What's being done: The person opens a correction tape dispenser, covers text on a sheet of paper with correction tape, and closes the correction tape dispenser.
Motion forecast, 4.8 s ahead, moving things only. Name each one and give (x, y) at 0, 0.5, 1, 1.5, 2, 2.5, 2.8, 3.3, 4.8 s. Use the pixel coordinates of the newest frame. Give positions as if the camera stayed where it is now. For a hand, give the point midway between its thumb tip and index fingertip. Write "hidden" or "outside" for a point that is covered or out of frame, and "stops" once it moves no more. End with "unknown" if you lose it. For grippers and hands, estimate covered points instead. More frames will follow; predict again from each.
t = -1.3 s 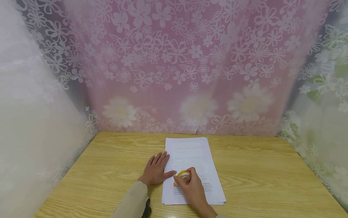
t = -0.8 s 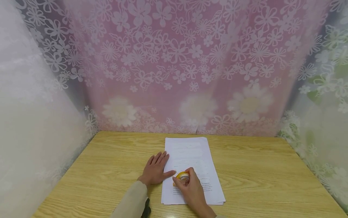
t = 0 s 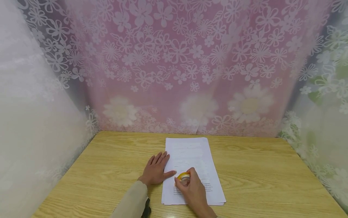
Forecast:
yellow correction tape dispenser: (184, 177) (186, 177) (188, 177) (191, 177) (193, 177) (196, 177) (197, 177) (199, 177) (203, 178)
right hand: (184, 176) (186, 176) (188, 176) (191, 176) (193, 176) (196, 176) (197, 176) (199, 176) (202, 175)

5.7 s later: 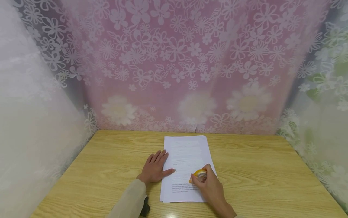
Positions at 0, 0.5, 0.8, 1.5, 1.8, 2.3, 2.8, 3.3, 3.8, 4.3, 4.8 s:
yellow correction tape dispenser: (200, 175) (201, 175) (202, 175) (203, 174) (203, 174) (205, 174) (208, 174) (210, 174) (213, 174) (214, 174) (216, 173)
right hand: (200, 173) (201, 173) (201, 173) (202, 173) (203, 173) (204, 173) (207, 173) (210, 173) (212, 172) (213, 172) (215, 172)

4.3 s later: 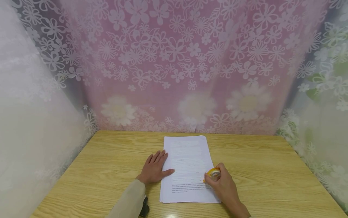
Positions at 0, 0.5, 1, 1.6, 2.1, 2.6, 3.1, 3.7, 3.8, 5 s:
yellow correction tape dispenser: (213, 174) (216, 173) (217, 173) (222, 173) (226, 172) (198, 172) (184, 174) (181, 177) stops
right hand: (212, 172) (215, 172) (217, 172) (221, 170) (225, 169) (197, 170) (183, 171) (180, 174) (180, 174) (183, 176)

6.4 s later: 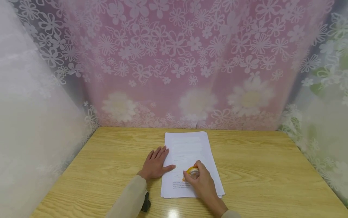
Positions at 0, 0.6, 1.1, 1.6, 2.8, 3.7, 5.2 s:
yellow correction tape dispenser: (192, 173) (192, 171) (194, 170) (195, 170) (200, 171) (194, 174) (196, 175)
right hand: (191, 171) (191, 171) (192, 169) (195, 170) (199, 168) (191, 171) (196, 173)

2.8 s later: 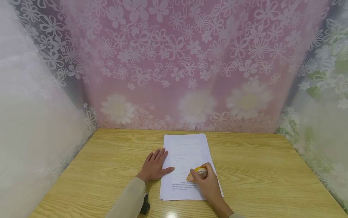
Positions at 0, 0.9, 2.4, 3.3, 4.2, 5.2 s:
yellow correction tape dispenser: (199, 173) (193, 175) (195, 177) (201, 170) (201, 154) (200, 156)
left hand: (174, 159) (174, 159) (174, 160) (173, 152) (189, 159) (199, 162)
right hand: (198, 169) (190, 173) (195, 175) (206, 163) (210, 149) (208, 151)

